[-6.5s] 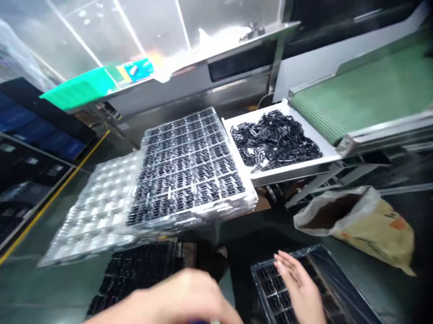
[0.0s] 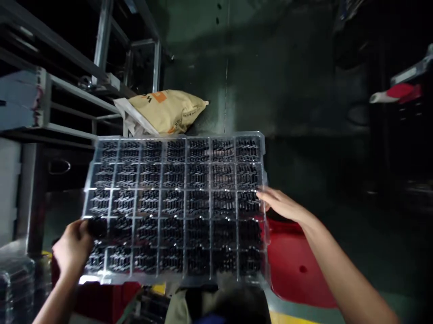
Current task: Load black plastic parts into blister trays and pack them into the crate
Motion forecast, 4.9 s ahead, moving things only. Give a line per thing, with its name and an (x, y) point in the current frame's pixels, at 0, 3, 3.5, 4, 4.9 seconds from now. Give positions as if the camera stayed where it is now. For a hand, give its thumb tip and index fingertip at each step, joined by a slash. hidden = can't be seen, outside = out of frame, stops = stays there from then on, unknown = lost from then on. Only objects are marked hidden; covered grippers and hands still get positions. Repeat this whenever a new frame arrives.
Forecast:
clear blister tray of black parts: (176, 207) hidden (221, 180) (221, 177) (224, 176)

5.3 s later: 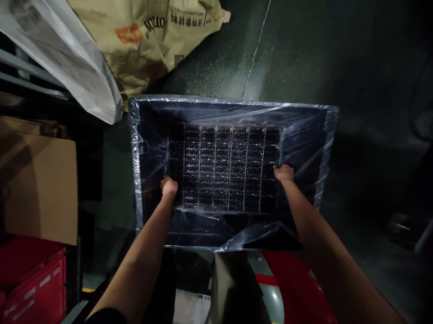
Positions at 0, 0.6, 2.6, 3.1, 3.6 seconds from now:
left hand: (176, 182)/(170, 180) (185, 208)/(182, 183) unknown
right hand: (271, 167)/(276, 165) (248, 210)/(266, 188) unknown

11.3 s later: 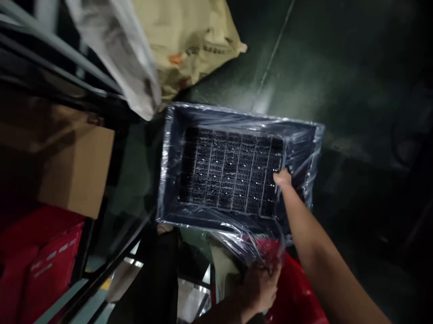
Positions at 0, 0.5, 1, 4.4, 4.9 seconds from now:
clear blister tray of black parts: (230, 171) (172, 192) (172, 192) hidden hidden

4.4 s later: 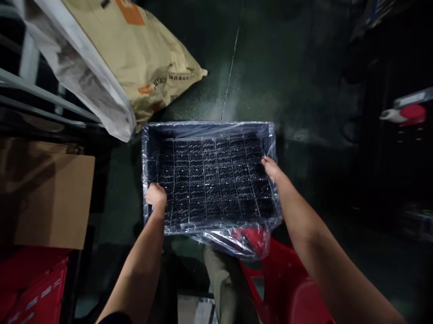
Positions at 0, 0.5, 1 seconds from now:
left hand: (164, 188)/(157, 188) (172, 181)/(165, 180) (180, 190)/(180, 183)

